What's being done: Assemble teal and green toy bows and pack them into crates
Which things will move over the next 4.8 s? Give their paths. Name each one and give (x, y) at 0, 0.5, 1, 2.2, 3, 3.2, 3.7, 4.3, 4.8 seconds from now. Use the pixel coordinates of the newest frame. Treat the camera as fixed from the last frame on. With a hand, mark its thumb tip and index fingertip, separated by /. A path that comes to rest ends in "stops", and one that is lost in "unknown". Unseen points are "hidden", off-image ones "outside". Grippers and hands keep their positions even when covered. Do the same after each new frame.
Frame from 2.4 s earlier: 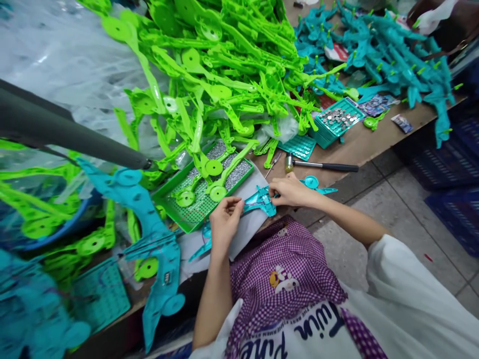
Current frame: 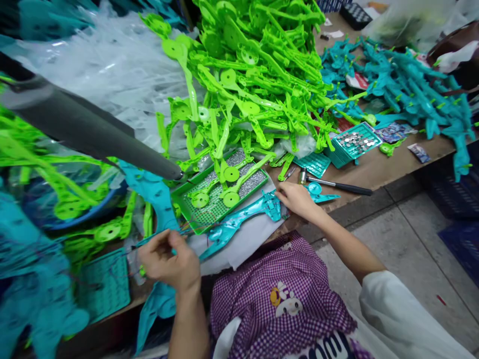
teal toy bow body half: (268, 205) (270, 204) (268, 205) (277, 208) (267, 214) (270, 218) (275, 211) (264, 220) (269, 220)
thin red wire: hidden hidden (148, 252) (149, 271) (190, 267) (197, 267) (207, 237) hidden hidden
left hand: (174, 231)/(161, 234) (157, 241)/(141, 240) (170, 246)/(160, 242) (139, 248)/(150, 235) unknown
right hand: (276, 192)/(277, 194) (285, 217)/(283, 213) (280, 169)/(277, 167) (282, 213)/(276, 199) (256, 232)/(249, 214) (211, 266)/(204, 255) (211, 235)/(216, 238) (201, 251)/(195, 248) (212, 249)/(207, 252)

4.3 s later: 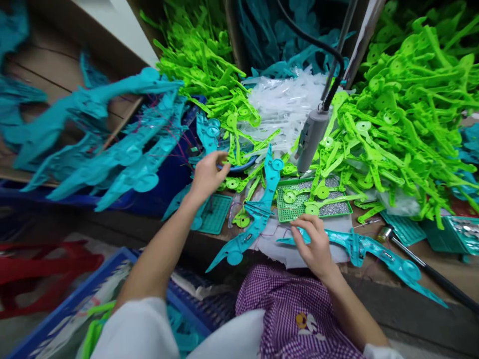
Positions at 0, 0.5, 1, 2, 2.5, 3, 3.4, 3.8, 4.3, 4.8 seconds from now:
teal bow body half with black wires: (260, 212) (260, 212) (260, 212) (260, 212) (260, 212) (260, 212) (260, 212) (260, 218) (237, 201) (238, 197)
green plastic bow limb: hidden hidden hidden hidden (246, 108) (259, 116) (202, 196) (305, 256) (296, 264) (307, 265)
left hand: (227, 167)/(227, 159) (241, 150)/(234, 142) (248, 195)/(243, 183) (256, 135)/(252, 124) (260, 130)/(251, 122) (247, 129)/(246, 124) (175, 210)/(166, 214) (272, 227)/(260, 208) (250, 202)/(249, 192) (251, 201)/(246, 187)
right hand: (297, 234)/(292, 229) (301, 238)/(296, 237) (284, 229)/(279, 232) (282, 234)/(275, 231) (283, 244)/(277, 244) (285, 248)/(278, 247) (284, 228)/(285, 199) (321, 253)/(316, 256) (313, 296)/(306, 270) (323, 281)/(315, 262)

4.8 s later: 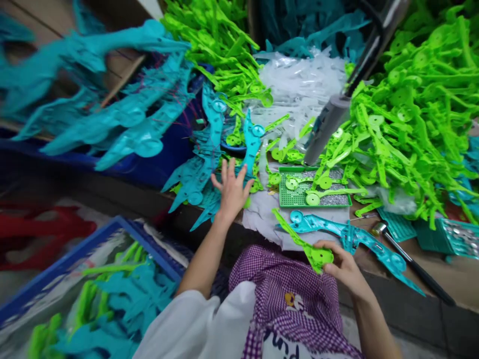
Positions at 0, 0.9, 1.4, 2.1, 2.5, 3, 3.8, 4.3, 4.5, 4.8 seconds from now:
teal toy bow body half: (347, 234) (347, 234) (347, 234) (340, 229) (342, 225) (346, 228) (327, 226) (337, 231) (337, 233) (332, 242)
green plastic bow limb: (302, 244) (297, 233) (280, 206) (280, 206) (279, 205) (278, 210) (274, 203) stops
left hand: (251, 182)/(248, 168) (220, 178)/(224, 175) (253, 212)/(255, 207) (274, 229)/(274, 226) (281, 252)/(285, 250) (277, 234)/(276, 225) (290, 262)/(285, 250) (266, 232)/(269, 235) (268, 197)/(269, 191) (262, 227)/(265, 217)
right hand: (316, 260)/(309, 244) (316, 251)/(308, 238) (282, 224)/(281, 211) (283, 222)/(281, 210) (283, 226)/(279, 211) (285, 229)/(278, 213) (325, 198)/(316, 189) (295, 240)/(290, 225) (302, 231)/(298, 221) (301, 236)/(298, 226)

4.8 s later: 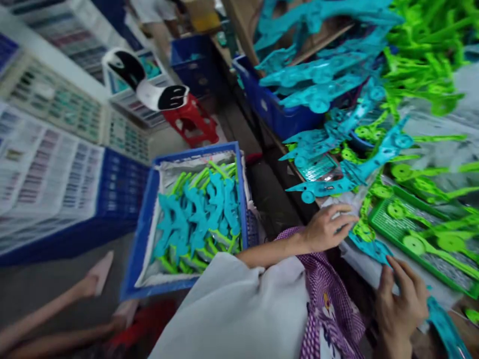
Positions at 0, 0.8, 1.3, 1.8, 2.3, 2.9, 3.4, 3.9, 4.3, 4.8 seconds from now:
teal toy bow body half: (433, 307) (420, 304) (417, 299) (416, 304) (393, 275) (393, 275) (432, 294) (451, 300) (472, 309) (439, 300)
green plastic bow limb: (364, 214) (364, 214) (364, 214) (364, 214) (364, 214) (364, 214) (364, 214) (364, 214) (369, 233) (364, 217)
left hand: (347, 223)/(355, 219) (443, 223)/(438, 222) (357, 240)/(354, 232) (337, 228)/(344, 214) (339, 218)/(339, 213) (341, 210)/(339, 207) (332, 206)/(329, 207) (364, 236)/(364, 237) (403, 233)/(406, 237) (360, 235)/(368, 242)
right hand: (380, 265)/(383, 254) (369, 261)/(383, 247) (369, 260)/(387, 245) (369, 261)/(385, 244) (402, 253)/(423, 239) (380, 247)/(376, 241) (373, 249)/(366, 243) (380, 244)/(394, 224) (418, 245)/(399, 240) (384, 241)/(378, 241)

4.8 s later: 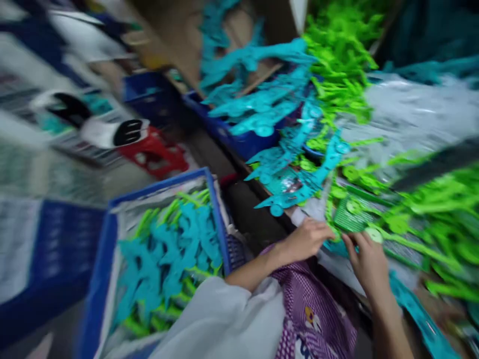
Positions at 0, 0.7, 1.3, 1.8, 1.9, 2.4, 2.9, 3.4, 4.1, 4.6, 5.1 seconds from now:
teal toy bow body half: (394, 284) (388, 284) (396, 284) (391, 284) (390, 285) (392, 282) (378, 278) stops
left hand: (328, 238)/(336, 243) (332, 252)/(330, 246) (323, 233)/(321, 222) (320, 246)/(323, 241) (318, 247)/(321, 242) (320, 239)/(323, 233) (323, 225)/(326, 217) (322, 227)/(325, 220) (326, 226)/(329, 223) (324, 225)/(332, 221) (323, 227)/(328, 223)
right hand: (346, 240)/(345, 240) (335, 255)/(329, 256) (350, 223)/(346, 227) (336, 215)/(334, 219) (331, 214)/(328, 217) (332, 197)/(330, 202) (331, 198)/(329, 202) (330, 199)/(328, 200) (329, 195)/(332, 202) (331, 196)/(334, 203) (327, 197)/(329, 202)

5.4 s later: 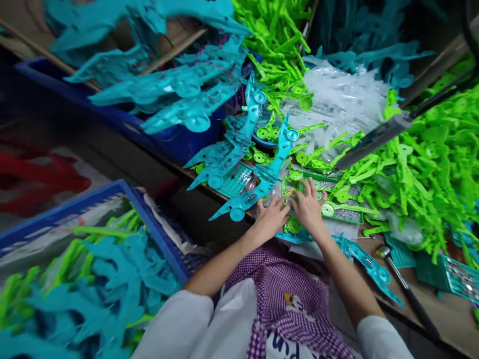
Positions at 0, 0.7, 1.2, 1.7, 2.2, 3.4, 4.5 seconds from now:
green plastic bow limb: (290, 217) (288, 214) (285, 206) (289, 212) (289, 213) (287, 223) (290, 224)
left hand: (286, 215)/(289, 211) (271, 211)/(285, 209) (270, 198)/(284, 194) (274, 200)/(287, 197) (273, 199)/(287, 197) (278, 201)/(282, 202) (288, 207)/(290, 196)
right hand: (293, 196)/(291, 195) (288, 194)/(285, 198) (285, 197)/(282, 199) (289, 215)/(287, 215) (292, 213)/(290, 215) (292, 213)/(292, 217) (292, 214)/(296, 218)

